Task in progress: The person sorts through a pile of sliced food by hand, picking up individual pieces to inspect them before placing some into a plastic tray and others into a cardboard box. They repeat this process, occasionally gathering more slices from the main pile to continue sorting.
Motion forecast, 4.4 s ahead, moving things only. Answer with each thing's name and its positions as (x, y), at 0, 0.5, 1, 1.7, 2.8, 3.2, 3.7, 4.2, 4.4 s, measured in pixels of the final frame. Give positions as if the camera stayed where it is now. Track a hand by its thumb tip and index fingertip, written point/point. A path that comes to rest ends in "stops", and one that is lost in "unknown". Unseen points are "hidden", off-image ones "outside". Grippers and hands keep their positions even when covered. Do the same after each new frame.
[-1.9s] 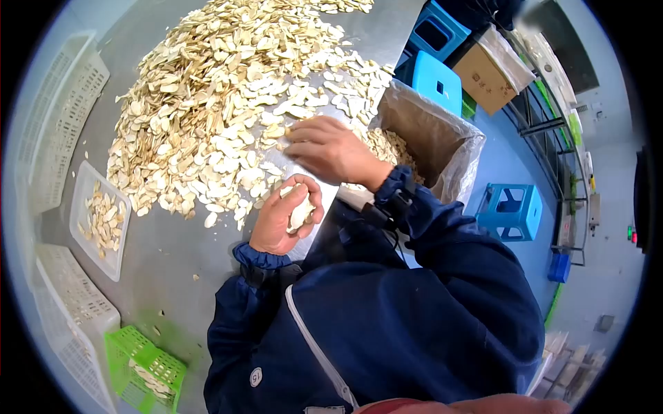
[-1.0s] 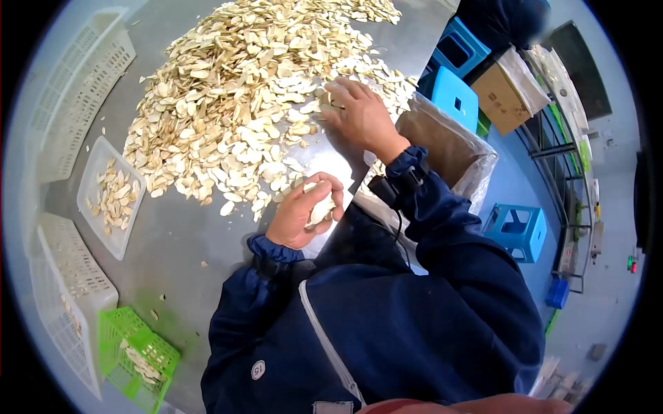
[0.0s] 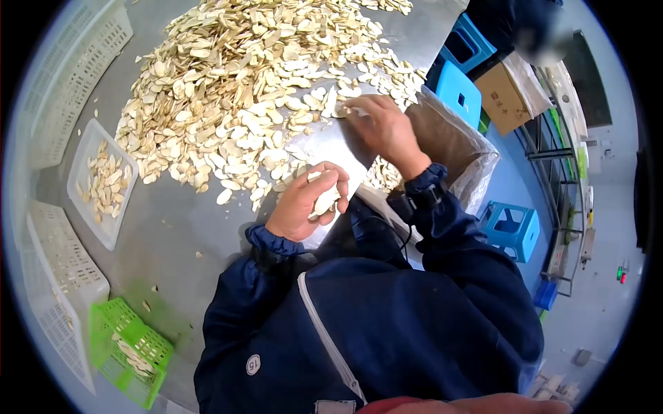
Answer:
left hand: (333, 170)/(342, 180) (334, 170)/(343, 180) (334, 170)/(343, 180) (335, 172)/(344, 182) (338, 174)/(347, 185) (318, 156)/(340, 161) (316, 160)/(329, 167) (320, 160)/(333, 172) (319, 160)/(333, 172)
right hand: (353, 117)/(349, 104) (358, 112)/(358, 100) (373, 112)/(365, 103) (331, 105)/(325, 94) (334, 118)/(327, 108) (354, 126)/(348, 120) (356, 132)/(360, 124) (350, 101)/(348, 93) (360, 115)/(363, 109)

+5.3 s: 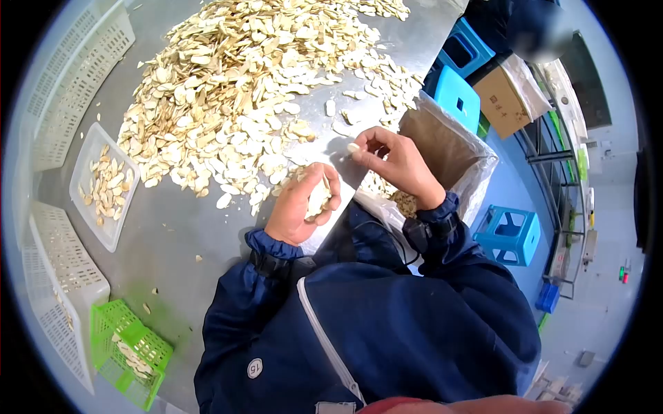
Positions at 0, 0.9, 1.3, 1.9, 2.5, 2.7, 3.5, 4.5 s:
handful of pale dried slices: (317, 198) (319, 197) (318, 198) (316, 196) (324, 209) (317, 200) (320, 202) (315, 200)
small pale dried slice: (353, 148) (330, 162) (332, 163) hidden hidden hidden hidden hidden
left hand: (315, 164)/(331, 175) (318, 166)/(332, 174) (321, 166)/(332, 178) (308, 162)/(330, 175) (340, 188)/(344, 201) (326, 174)/(333, 185) (332, 178)/(336, 187) (323, 174)/(328, 184)
right hand: (355, 158)/(355, 147) (335, 117)/(332, 103) (375, 133)/(372, 123) (299, 109)/(299, 102) (297, 145)/(284, 133) (339, 144)/(329, 134) (334, 123)/(320, 113) (292, 113)/(286, 102)

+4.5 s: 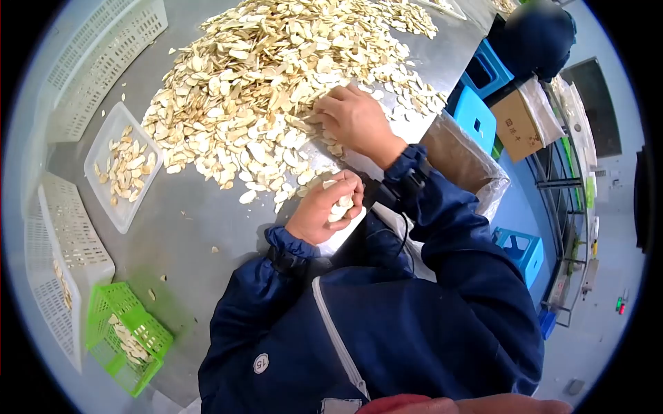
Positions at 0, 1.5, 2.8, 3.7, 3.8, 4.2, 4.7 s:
right hand: (324, 118)/(320, 106) (352, 119)/(348, 111) (397, 116)/(395, 93) (397, 119)/(393, 110) (393, 105)/(390, 95) (386, 109)/(381, 101) (380, 112)/(383, 106)

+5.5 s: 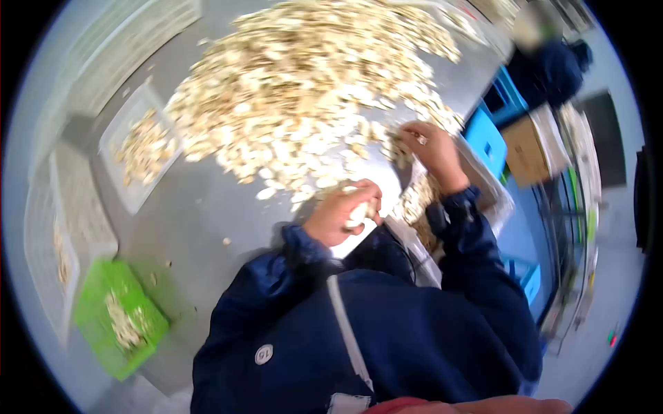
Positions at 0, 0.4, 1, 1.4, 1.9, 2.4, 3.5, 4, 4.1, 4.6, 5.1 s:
handful of pale dried slices: (358, 210) (366, 230) (362, 226) (366, 234) (355, 205) (358, 209) stops
tan dried slice: (398, 132) (259, 126) hidden hidden hidden hidden hidden hidden hidden hidden hidden
left hand: (374, 202)/(380, 201) (391, 223)/(394, 231) (385, 210)/(388, 220) (390, 227)/(391, 237) (363, 181)/(369, 187) (370, 185)/(373, 194) (369, 185)/(374, 192) (373, 192)/(379, 200) stops
right hand: (403, 137)/(404, 131) (281, 127)/(267, 108) (389, 166)/(382, 154) (339, 206)/(319, 192) (356, 119)/(348, 104) (399, 151)/(393, 140) (424, 164)/(421, 156) (418, 152)/(415, 142) (413, 155)/(413, 146) (377, 138)/(377, 119) (380, 162)/(384, 137)

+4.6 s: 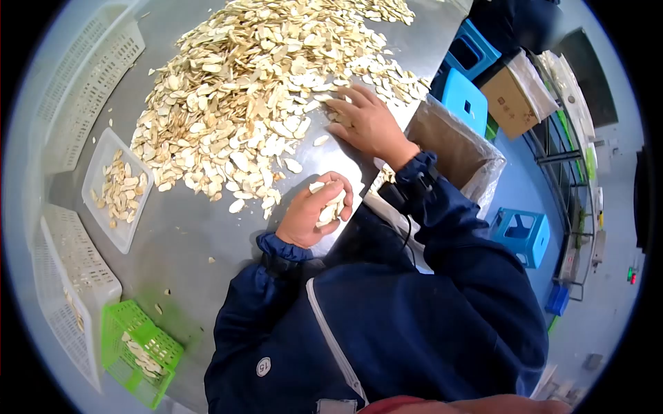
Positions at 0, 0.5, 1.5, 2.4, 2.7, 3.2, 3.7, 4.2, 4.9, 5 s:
left hand: (339, 181)/(345, 191) (338, 182)/(345, 189) (337, 181)/(345, 187) (337, 180)/(345, 187) (338, 181)/(345, 188) (338, 182)/(346, 189) (338, 181)/(345, 191) (338, 180)/(346, 189) (321, 169)/(339, 176) (321, 170)/(339, 178)
right hand: (335, 123)/(331, 104) (342, 148)/(341, 121) (374, 118)/(365, 103) (374, 121)/(372, 106) (335, 151)/(330, 130) (401, 130)/(405, 121) (381, 99)/(385, 96) (379, 116)/(375, 109) (369, 91)/(372, 69) (380, 90)/(385, 72)

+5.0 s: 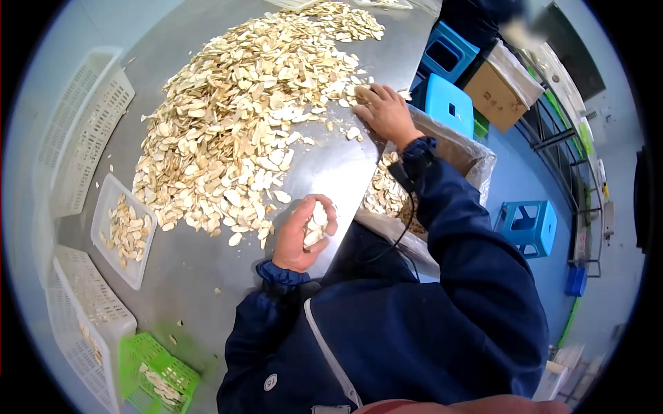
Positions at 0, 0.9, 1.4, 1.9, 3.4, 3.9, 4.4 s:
handful of pale dried slices: (315, 227) (319, 230) (319, 230) (319, 230) (322, 242) (311, 231) (292, 255)
left hand: (306, 198)/(324, 203) (325, 208)/(333, 212) (325, 208)/(330, 212) (320, 206)/(326, 208) (336, 232)/(344, 237) (313, 209)/(321, 215) (295, 228)/(305, 238)
right hand: (356, 111)/(359, 93) (320, 96)/(328, 94) (361, 101)/(361, 109) (481, 155)/(473, 161) (285, 219)/(258, 204) (279, 148)/(267, 131) (316, 178)/(307, 163)

